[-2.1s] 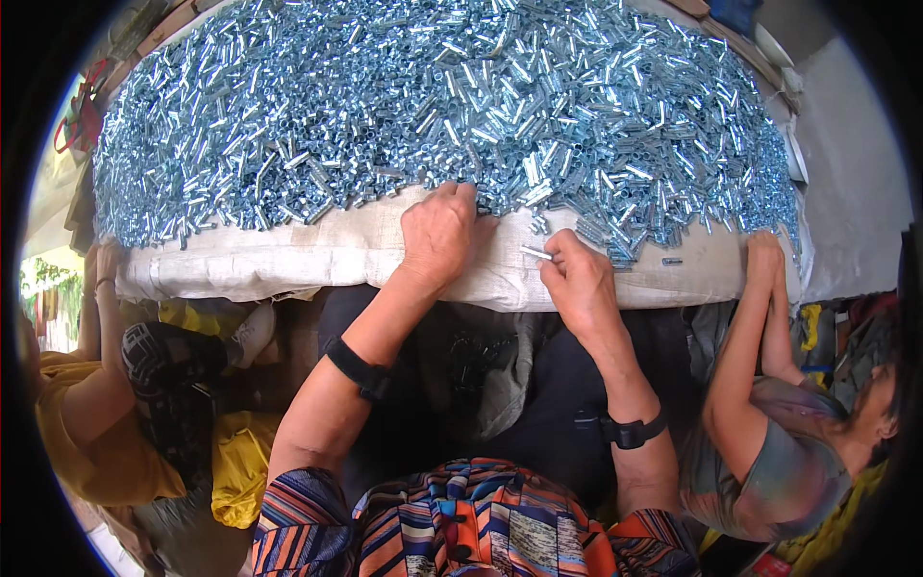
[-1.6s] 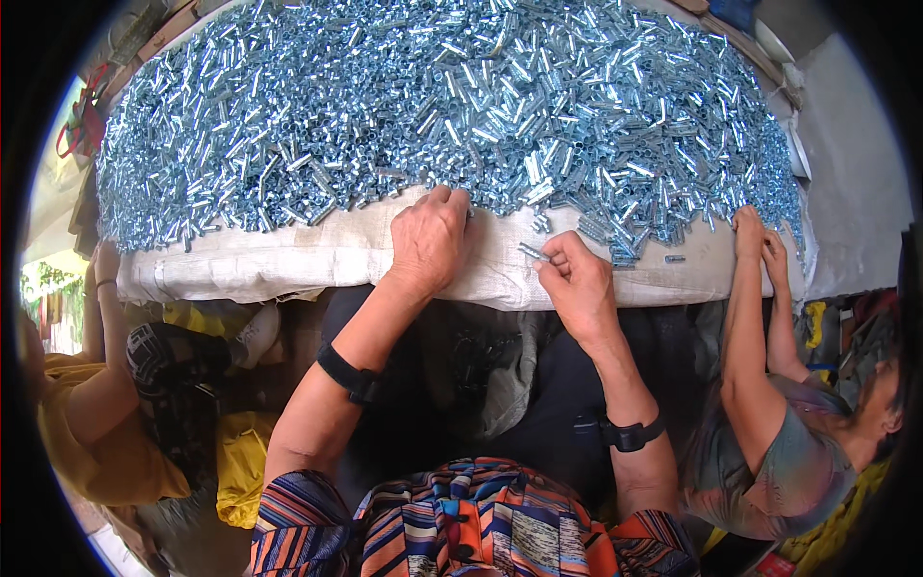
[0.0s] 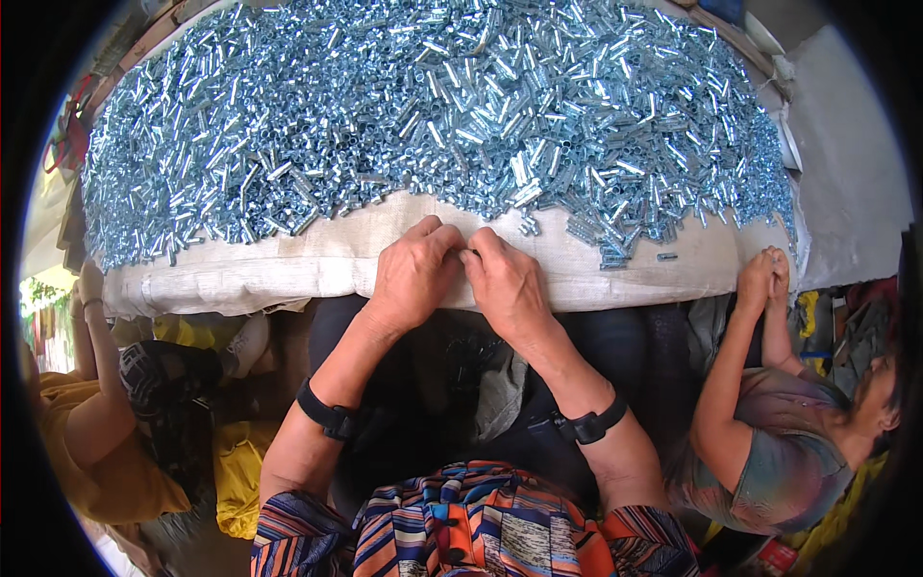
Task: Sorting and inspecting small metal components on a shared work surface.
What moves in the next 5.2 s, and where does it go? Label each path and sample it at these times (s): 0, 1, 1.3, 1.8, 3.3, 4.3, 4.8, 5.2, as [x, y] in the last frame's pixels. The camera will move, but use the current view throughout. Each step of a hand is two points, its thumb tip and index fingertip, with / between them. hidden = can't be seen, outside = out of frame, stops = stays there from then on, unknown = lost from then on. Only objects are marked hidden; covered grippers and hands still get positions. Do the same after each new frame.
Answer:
silver metal sleeve: hidden [538, 210] [514, 255] [535, 270] [543, 271] hidden hidden hidden
silver metal sleeve: hidden hidden hidden hidden hidden [569, 167] [559, 205] [561, 190]
small metal cone nut: hidden hidden [503, 248] [522, 265] [534, 271] hidden hidden hidden
left hand: [453, 257]/[454, 249] [480, 227]/[468, 217] [501, 252]/[503, 246] [513, 268]/[519, 260] [526, 280]/[526, 270] [534, 241]/[519, 224] [504, 234]/[507, 219] [496, 251]/[497, 253]
right hand: [470, 256]/[481, 253] [537, 221]/[546, 203] [514, 269]/[510, 238] [553, 270]/[552, 271] [548, 269]/[559, 274] [567, 179]/[579, 159] [565, 202]/[576, 189] [555, 195]/[569, 180]

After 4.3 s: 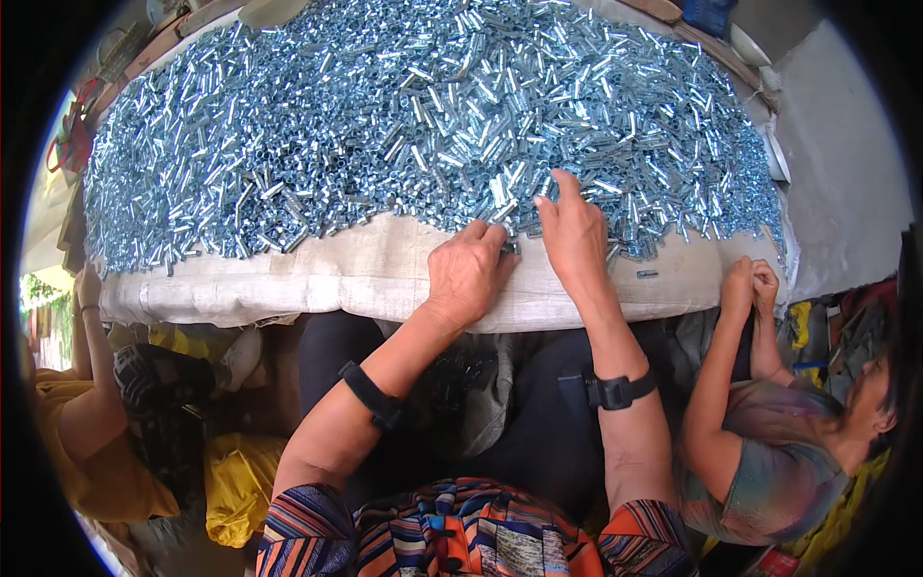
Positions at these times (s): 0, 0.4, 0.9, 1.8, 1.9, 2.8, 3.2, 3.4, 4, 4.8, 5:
silver metal sleeve: [547, 188] [537, 225] [539, 210] [517, 281] [516, 281] [497, 272] [478, 332] hidden hidden hidden hidden
silver metal sleeve: hidden hidden hidden hidden hidden hidden hidden [552, 224] [534, 251] [519, 298] [516, 300]
small metal cone nut: hidden hidden hidden hidden hidden hidden hidden hidden [481, 244] [507, 293] [505, 299]
left hand: [513, 260]/[498, 245] [483, 254]/[485, 240] [474, 270]/[476, 272] [496, 274]/[498, 275] [497, 271]/[498, 274] [481, 281]/[483, 270] [475, 249]/[488, 230] [485, 244]/[497, 233] [475, 254]/[476, 249] [494, 286]/[502, 286] [493, 292]/[502, 292]
right hand: [544, 199]/[556, 180] [544, 222]/[554, 209] [534, 215]/[548, 200] [532, 284]/[534, 278] [528, 285]/[532, 282] [494, 276]/[507, 270] [510, 279]/[518, 276] [550, 224]/[559, 219] [535, 255]/[541, 248] [532, 294]/[530, 293] [532, 298]/[527, 299]

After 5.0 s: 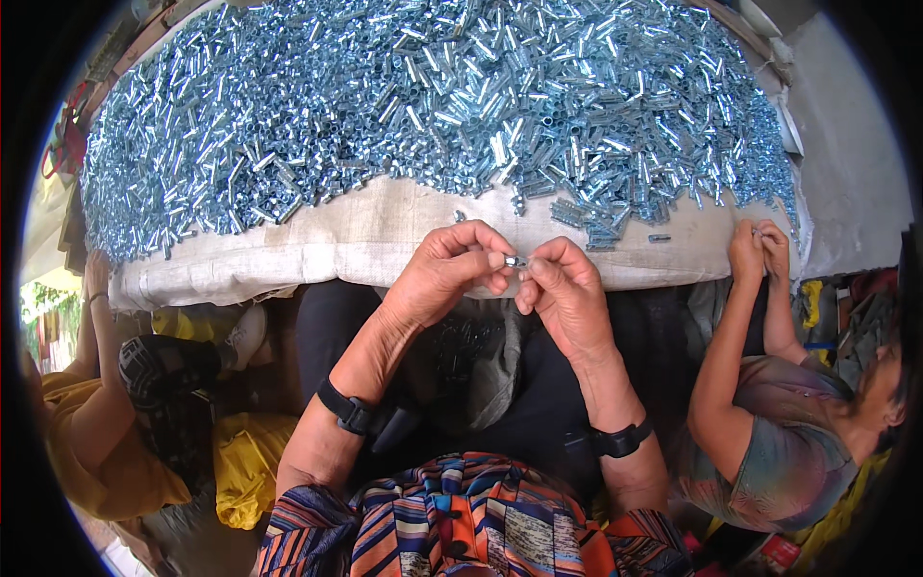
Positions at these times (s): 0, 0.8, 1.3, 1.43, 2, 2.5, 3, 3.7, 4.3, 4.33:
silver metal sleeve: [522, 263] [521, 254] [515, 239] [514, 245] [514, 260] [489, 243] [497, 276] hidden hidden hidden
left hand: [497, 254]/[507, 254] [501, 246]/[506, 245] [498, 239]/[506, 236] [498, 244]/[505, 241] [500, 255]/[505, 258] [476, 246]/[471, 240] [466, 208]/[463, 199] [465, 222]/[463, 218] [445, 227]/[455, 218] [450, 228]/[460, 220]
right hand: [539, 261]/[534, 262] [535, 251]/[534, 254] [528, 246]/[531, 249] [525, 250]/[531, 251] [526, 255]/[528, 260] [494, 245]/[511, 244] [496, 267]/[508, 262] [551, 201]/[550, 190] [522, 223]/[518, 216] [523, 227]/[517, 221]

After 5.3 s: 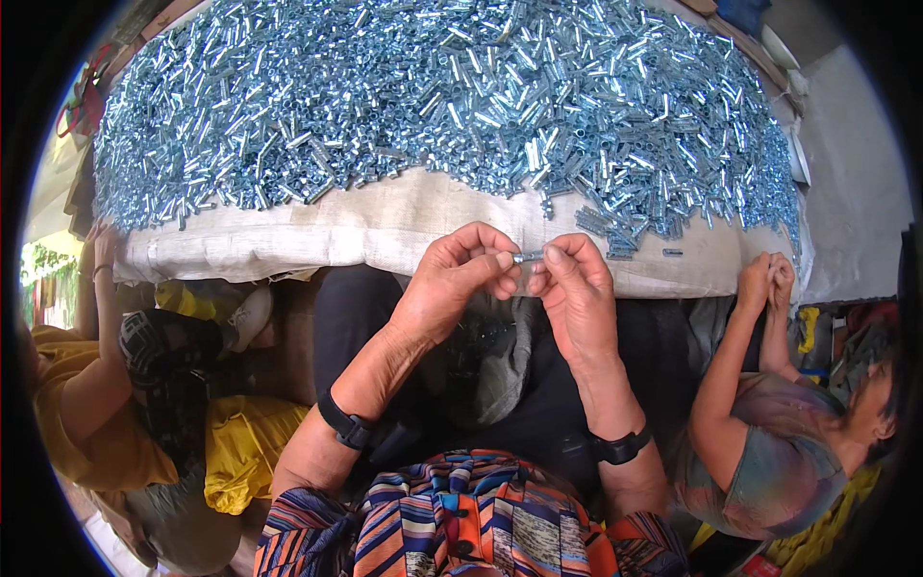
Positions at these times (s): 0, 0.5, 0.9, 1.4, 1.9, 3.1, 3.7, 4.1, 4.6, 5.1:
silver metal sleeve: [531, 257] [542, 252] [519, 237] hidden hidden hidden hidden hidden hidden hidden
silver metal sleeve: hidden hidden hidden hidden [543, 154] [547, 251] [549, 242] [534, 248] [544, 253] [536, 239]
small metal cone nut: hidden hidden hidden hidden hidden hidden [507, 221] [520, 248] [534, 249] hidden
left hand: [505, 255]/[512, 253] [516, 252]/[516, 247] [477, 232]/[476, 223] [500, 189]/[491, 180] [505, 183]/[497, 177] [493, 211]/[483, 202] [500, 225]/[497, 219] [511, 245]/[515, 242] [524, 254]/[524, 247] [503, 233]/[499, 224]
right hand: [555, 251]/[552, 251] [537, 254]/[548, 251] [511, 241]/[525, 231] [526, 258]/[537, 261] [537, 166]/[551, 154] [552, 242]/[557, 243] [560, 237]/[561, 240] [553, 248]/[552, 247] [554, 253]/[556, 256] [522, 241]/[538, 238]

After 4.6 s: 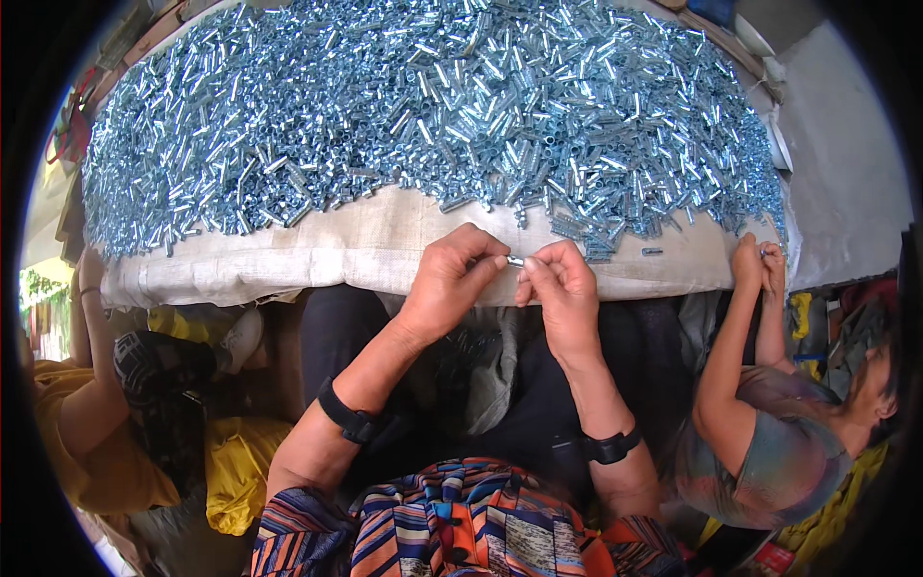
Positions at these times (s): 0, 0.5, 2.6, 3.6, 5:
left hand: [499, 265]/[499, 258] [479, 245]/[475, 236] [458, 211]/[445, 207] [490, 258]/[493, 261] [430, 210]/[424, 203]
right hand: [529, 262]/[532, 264] [498, 252]/[514, 248] [530, 256]/[529, 257] [527, 267]/[522, 267] [475, 212]/[470, 197]

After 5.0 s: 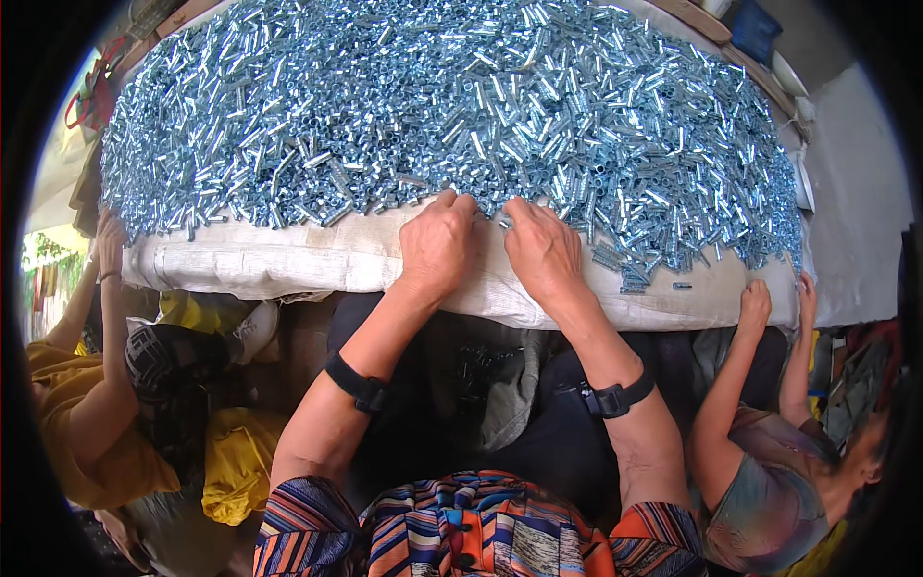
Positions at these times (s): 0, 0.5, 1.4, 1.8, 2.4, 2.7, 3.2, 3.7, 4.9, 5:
silver metal sleeve: [505, 219] [540, 270] [550, 286] [570, 296] [526, 344] hidden hidden hidden hidden hidden
silver metal sleeve: hidden hidden hidden hidden hidden hidden hidden [566, 286] [531, 328] [505, 355]
left hand: [472, 225]/[466, 217] [486, 225]/[478, 221] [524, 288]/[522, 278] [544, 296]/[538, 291] [512, 230]/[493, 219] [528, 217]/[526, 213] [537, 226]/[543, 219] [543, 287]/[548, 285] [495, 230]/[499, 214] [504, 229]/[504, 214]
right hand: [517, 231]/[515, 216] [547, 271]/[545, 262] [563, 291]/[562, 283] [563, 294]/[572, 290] [567, 250]/[577, 248] [605, 196]/[606, 171] [617, 225]/[617, 200] [585, 283]/[581, 282] [549, 288]/[560, 290] [556, 263]/[567, 263]

